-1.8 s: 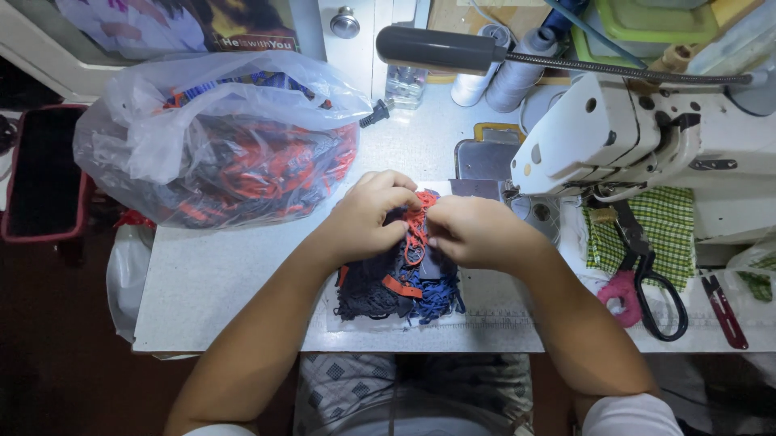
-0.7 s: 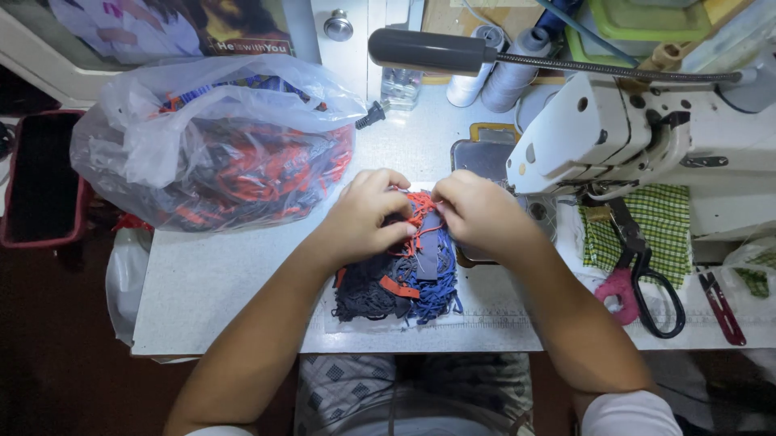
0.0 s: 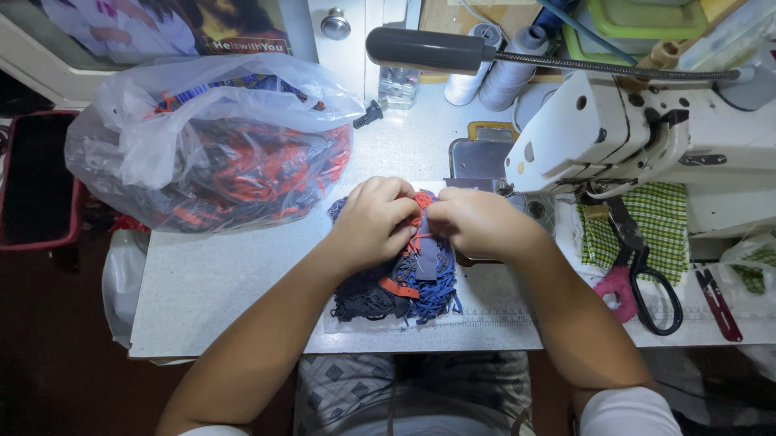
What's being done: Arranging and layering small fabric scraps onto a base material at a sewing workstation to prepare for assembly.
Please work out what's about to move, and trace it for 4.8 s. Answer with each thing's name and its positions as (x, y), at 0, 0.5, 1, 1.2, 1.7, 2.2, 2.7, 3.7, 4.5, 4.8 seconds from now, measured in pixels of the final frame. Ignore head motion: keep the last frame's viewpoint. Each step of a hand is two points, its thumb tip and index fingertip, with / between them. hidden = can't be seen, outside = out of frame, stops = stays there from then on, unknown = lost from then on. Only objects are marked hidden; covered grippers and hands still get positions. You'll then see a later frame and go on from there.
left hand: (412, 229)/(413, 216) (422, 242)/(422, 207) (433, 257)/(427, 204) (430, 249)/(419, 194) (436, 264)/(432, 212) (441, 251)/(433, 199) (415, 230)/(417, 209) (406, 222)/(410, 209) stops
right hand: (443, 231)/(439, 234) (463, 226)/(457, 223) (451, 243)/(447, 192) (466, 234)/(471, 177) (471, 235)/(475, 177) (464, 230)/(452, 195) (427, 226)/(449, 221) (414, 248)/(405, 250) (434, 252)/(438, 241) (434, 273)/(435, 262)

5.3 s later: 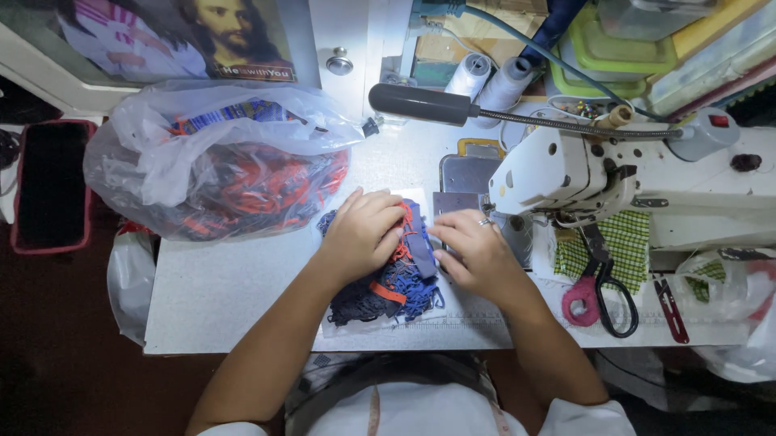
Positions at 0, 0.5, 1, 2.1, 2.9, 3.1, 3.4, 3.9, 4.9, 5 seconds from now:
left hand: (402, 231)/(406, 214) (387, 226)/(390, 199) (411, 258)/(397, 215) (413, 262)/(411, 226) (379, 243)/(377, 219) (345, 219)/(345, 197) (370, 228)/(362, 193) (359, 214)/(355, 207) (317, 274)/(315, 272) (322, 273)/(318, 269)
right hand: (434, 253)/(429, 234) (419, 249)/(414, 215) (409, 229)/(404, 201) (417, 205)/(424, 205) (412, 218)/(403, 195) (393, 206)/(382, 193) (380, 209)/(380, 201) (383, 207)/(383, 206) (361, 269)/(354, 227) (362, 268)/(354, 227)

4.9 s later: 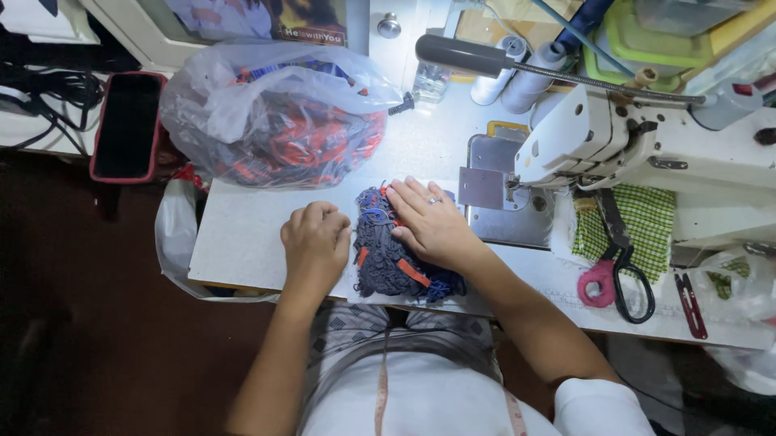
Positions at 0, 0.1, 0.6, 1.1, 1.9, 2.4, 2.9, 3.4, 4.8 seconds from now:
long orange fabric strip: (413, 272) (413, 272) (413, 272) hidden hidden hidden (423, 264) (427, 254) (445, 273)
left hand: (349, 232)/(346, 230) (353, 231)/(350, 228) (349, 244)/(347, 236) (367, 226)/(366, 218) (429, 204)/(443, 196) (441, 214)/(436, 214) (416, 266)/(413, 266) (423, 258)/(422, 257) (438, 267)/(432, 268)
right hand: (389, 231)/(387, 192) (391, 231)/(387, 192) (426, 279)/(434, 260) (449, 247)/(453, 247) (451, 223)/(454, 220) (456, 240)/(460, 243) (434, 287)/(438, 262) (449, 281)/(451, 258) (457, 244)/(453, 239)

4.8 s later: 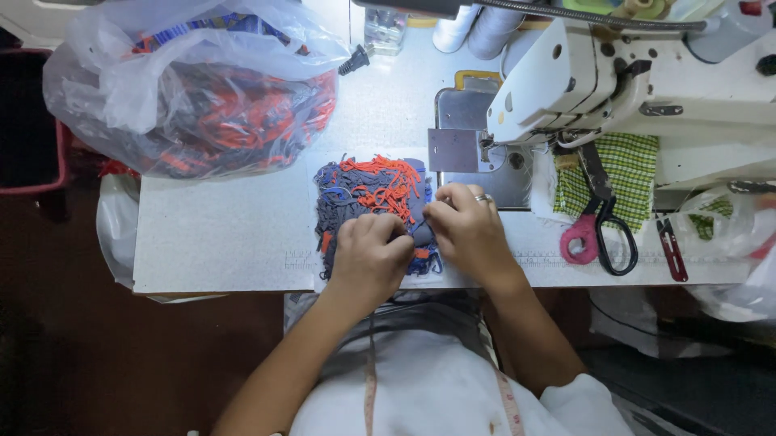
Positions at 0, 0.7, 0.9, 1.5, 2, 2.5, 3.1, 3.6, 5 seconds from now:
left hand: (412, 247)/(405, 249) (401, 260)/(402, 251) (403, 281)/(401, 248) (395, 284)/(387, 250) (413, 259)/(403, 266) (419, 259)/(415, 264) (425, 253)/(418, 261) (417, 255)/(416, 264) (410, 220)/(402, 179)
right hand: (431, 218)/(426, 214) (423, 253)/(413, 250) (427, 268)/(422, 243) (414, 273)/(411, 238) (439, 260)/(442, 259) (441, 268)/(442, 256) (440, 256)/(441, 256) (448, 259)/(445, 257) (476, 223)/(445, 164)

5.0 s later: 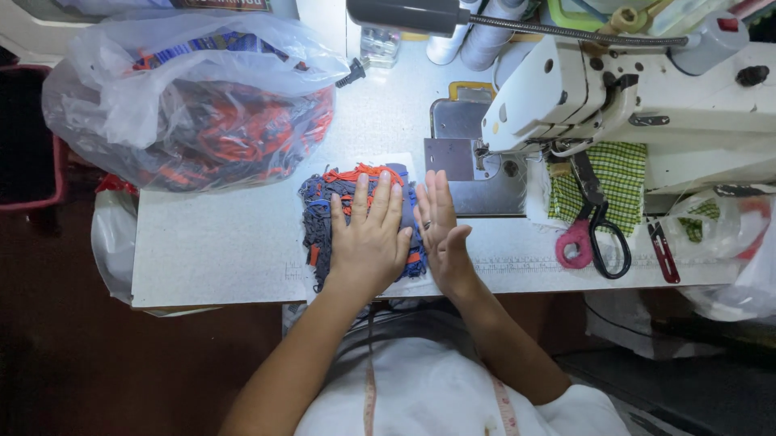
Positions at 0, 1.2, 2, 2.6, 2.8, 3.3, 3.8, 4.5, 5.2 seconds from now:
left hand: (408, 229)/(399, 188) (405, 217)/(397, 174) (403, 217)/(397, 175) (405, 219)/(401, 179) (404, 219)/(401, 180) (411, 241)/(406, 199) (385, 262)/(382, 220) (345, 276)/(338, 272) (311, 287)/(303, 274)
right hand: (474, 232)/(442, 173) (466, 176)/(435, 125) (478, 172)/(448, 116) (454, 213)/(428, 151) (481, 203)/(447, 147) (463, 233)/(435, 167) (415, 285)/(415, 228) (367, 280)/(345, 242) (355, 306)/(356, 301)

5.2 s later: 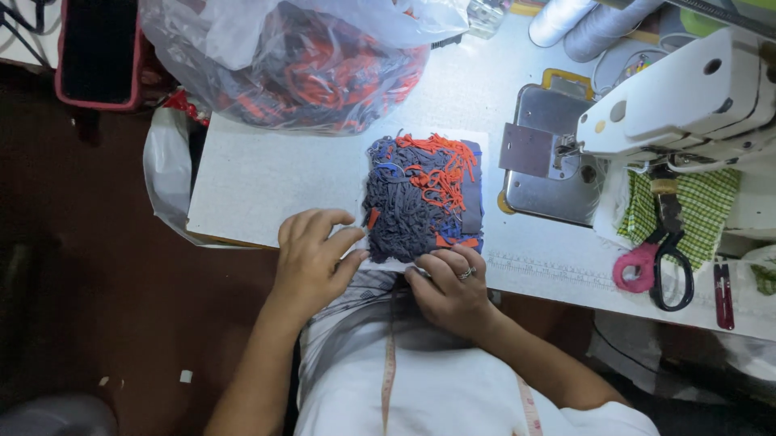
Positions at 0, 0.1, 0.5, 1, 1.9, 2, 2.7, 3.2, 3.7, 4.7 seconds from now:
short orange fabric strip: (372, 219) (372, 219) (372, 219) (372, 219) (372, 219) (372, 219) (372, 219) (373, 220) (396, 204) (439, 205)
left hand: (367, 251)/(362, 236) (365, 251)/(361, 237) (361, 251)/(360, 233) (347, 243)/(350, 231) (396, 265)/(367, 214) (399, 265)/(370, 215) (393, 248)/(362, 198) (383, 255)/(360, 210) (376, 237)/(369, 204) (436, 194)/(426, 166)
right hand: (406, 279)/(407, 274) (406, 282)/(407, 276) (409, 298)/(416, 294) (434, 219)/(428, 217) (385, 245)/(378, 179) (385, 243)/(378, 179) (387, 241)/(375, 184) (376, 215)/(371, 208) (406, 201)/(411, 197) (446, 211)/(450, 211)

